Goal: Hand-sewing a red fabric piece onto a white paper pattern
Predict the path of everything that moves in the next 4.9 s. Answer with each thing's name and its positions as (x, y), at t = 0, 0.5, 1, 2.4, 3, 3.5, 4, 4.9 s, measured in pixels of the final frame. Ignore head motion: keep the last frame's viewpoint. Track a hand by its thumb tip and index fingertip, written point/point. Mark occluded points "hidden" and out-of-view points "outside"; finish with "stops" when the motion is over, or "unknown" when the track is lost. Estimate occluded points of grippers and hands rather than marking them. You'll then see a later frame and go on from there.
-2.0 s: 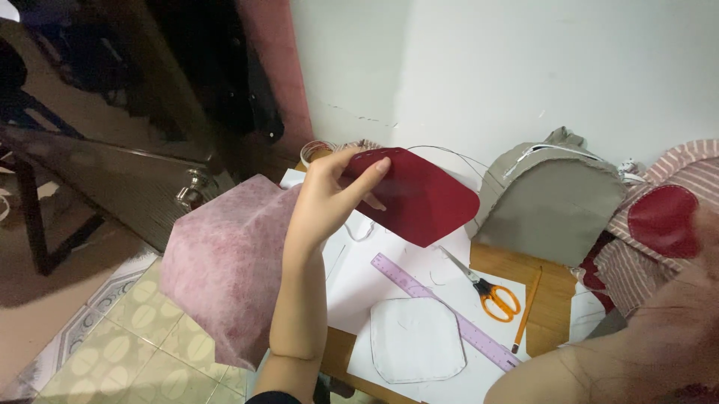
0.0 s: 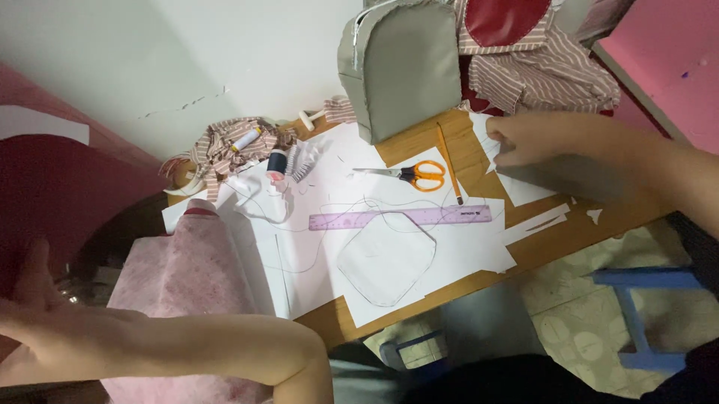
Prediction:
red fabric piece with white paper pattern: (62, 208) (106, 201) (149, 194) (233, 151) (210, 150) (272, 208) (247, 191) (212, 113)
sewing needle with dark thread: hidden hidden hidden (334, 197) (352, 198) (412, 104) (372, 169) hidden
right hand: (499, 164)/(503, 143) (492, 136)/(495, 144) (534, 7)/(520, 4) (340, 175)/(335, 177) (358, 176)/(361, 192) (415, 73)/(413, 78) (363, 134)/(363, 143) (345, 168)/(349, 161)

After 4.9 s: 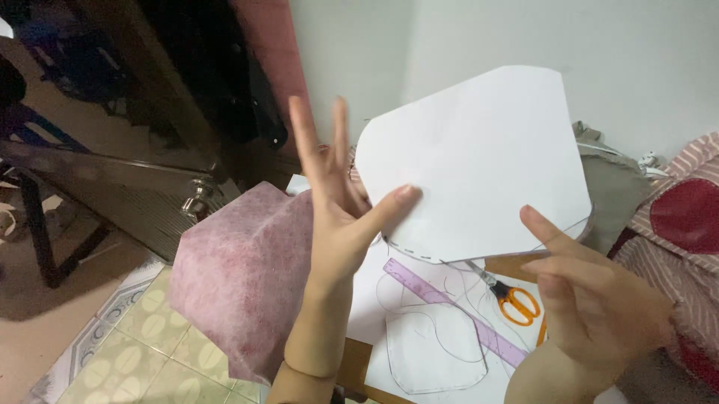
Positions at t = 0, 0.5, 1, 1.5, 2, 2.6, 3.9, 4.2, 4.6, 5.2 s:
red fabric piece with white paper pattern: (477, 168) (438, 170) (439, 182) (470, 222) (492, 205) (437, 130) (415, 123) (410, 124) (411, 126) (435, 126)
sewing needle with dark thread: hidden hidden hidden (513, 233) (544, 218) hidden (565, 207) (564, 202) (561, 203) (582, 214)
left hand: (409, 199)/(311, 106) (390, 199)/(381, 162) (394, 200)/(380, 147) (426, 225)/(423, 182) (439, 238)/(442, 214) (397, 193)/(401, 192) (406, 205)/(401, 192) (406, 204)/(402, 191) (404, 204)/(399, 194) (409, 208)/(404, 190)
right hand: (532, 270)/(537, 267) (560, 250)/(554, 245) (591, 267)/(573, 263) (527, 235)/(522, 228) (553, 221)/(559, 211) (551, 257)/(552, 271) (561, 216)/(533, 235) (565, 214)/(531, 213) (560, 219)/(531, 212) (584, 223)/(551, 253)

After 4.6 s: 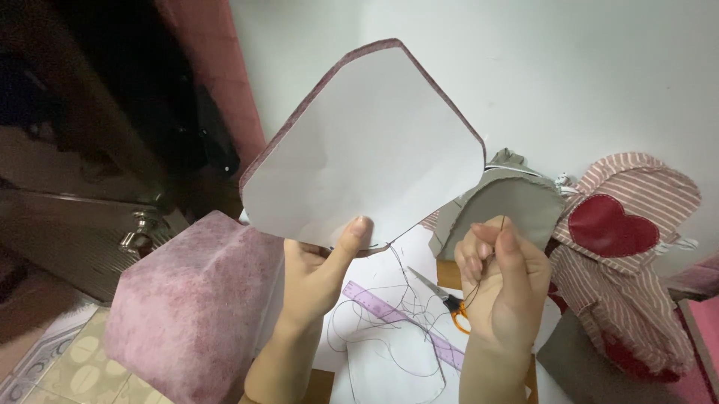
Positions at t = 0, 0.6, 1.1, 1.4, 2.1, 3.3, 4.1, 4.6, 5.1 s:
red fabric piece with white paper pattern: (364, 151) (387, 151) (392, 152) (407, 167) (426, 195) (418, 226) (412, 224) stops
sewing needle with dark thread: (502, 222) (520, 233) (445, 270) (427, 271) (418, 275) (432, 268) (417, 267) stops
left hand: (360, 228)/(355, 217) (365, 231)/(360, 213) (364, 232)/(363, 211) (379, 245)/(386, 239) (378, 247)/(380, 275) (414, 260)/(408, 257) (407, 256)/(399, 258) stops
right hand: (502, 237)/(477, 232) (522, 242)/(496, 269) (451, 277)/(458, 293) (436, 288)/(446, 303) (426, 290)/(448, 316) (440, 266)/(433, 273) (421, 269)/(424, 285) stops

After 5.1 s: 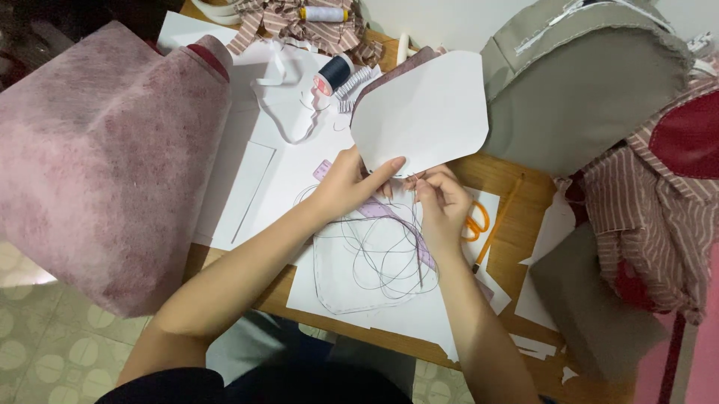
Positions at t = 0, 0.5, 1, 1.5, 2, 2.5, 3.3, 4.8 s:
red fabric piece with white paper pattern: (421, 113) (421, 114) (426, 119) (447, 120) (475, 148) (436, 128) (417, 126) (415, 129)
sewing needle with dark thread: (412, 178) (411, 179) (412, 180) (415, 175) (477, 188) (430, 187) (425, 179) (409, 187)
left hand: (398, 162)/(391, 169) (397, 162)/(390, 170) (399, 164)/(391, 174) (397, 165)/(395, 172) (437, 190)/(441, 185) (394, 179)/(386, 186) (389, 174)/(382, 182) (389, 172)/(383, 187)
right hand: (415, 182)/(417, 203) (415, 182)/(416, 204) (416, 183)/(418, 205) (426, 177)/(429, 191) (484, 189)/(479, 193) (436, 185)/(424, 194) (433, 179)/(422, 194) (417, 192)/(420, 213)

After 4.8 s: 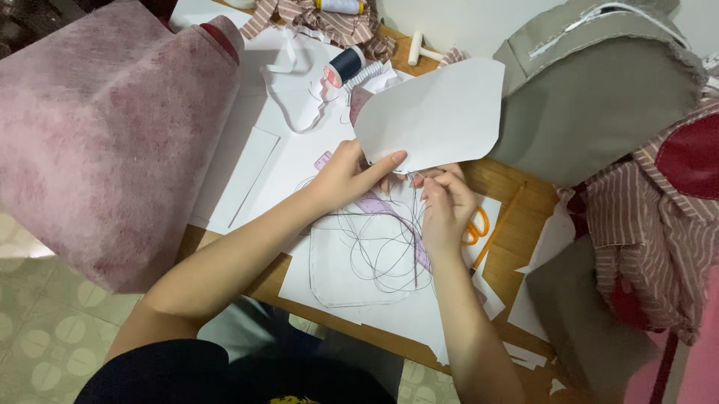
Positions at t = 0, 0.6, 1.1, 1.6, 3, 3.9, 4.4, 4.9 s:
red fabric piece with white paper pattern: (430, 117) (430, 118) (427, 120) (428, 118) (421, 148) (415, 108) (408, 98) (395, 98)
left hand: (402, 156)/(394, 171) (403, 156)/(394, 174) (402, 157)/(393, 177) (401, 157)/(392, 175) (401, 165)/(394, 178) (394, 160)/(395, 159) (384, 140)/(387, 156) (377, 136)/(380, 145)
right hand: (427, 181)/(428, 203) (422, 180)/(421, 201) (419, 177)/(418, 197) (418, 180)/(422, 202) (414, 180)/(414, 200) (414, 173)/(408, 190) (418, 173)/(407, 188) (429, 175)/(421, 183)

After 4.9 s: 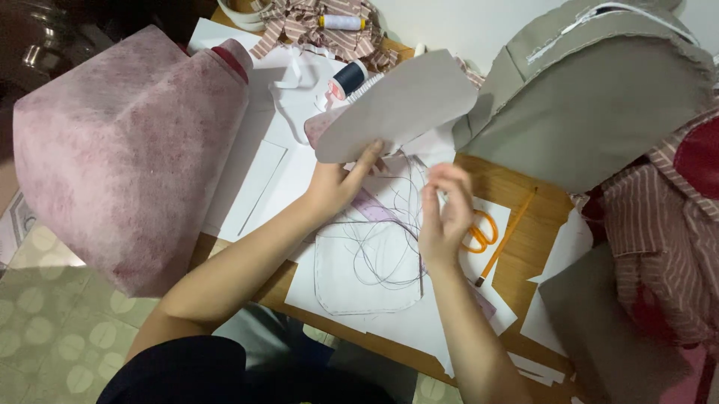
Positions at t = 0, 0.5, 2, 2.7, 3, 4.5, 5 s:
red fabric piece with white paper pattern: (395, 108) (419, 167) (410, 156) (401, 148) (407, 152) (420, 166) (402, 102)
sewing needle with dark thread: (428, 180) hidden hidden (423, 170) hidden hidden (416, 170)
left hand: (380, 145)/(384, 153) (389, 174)/(386, 173) (387, 166)/(385, 164) (387, 168)/(385, 168) (388, 169)/(385, 168) (393, 172)/(386, 174) (382, 142)/(388, 176)
right hand: (431, 182)/(424, 190) (422, 200)/(427, 200) (415, 181)/(424, 163) (421, 176)/(427, 162) (428, 176)/(420, 171) (412, 169)/(417, 168) (414, 172)/(420, 164)

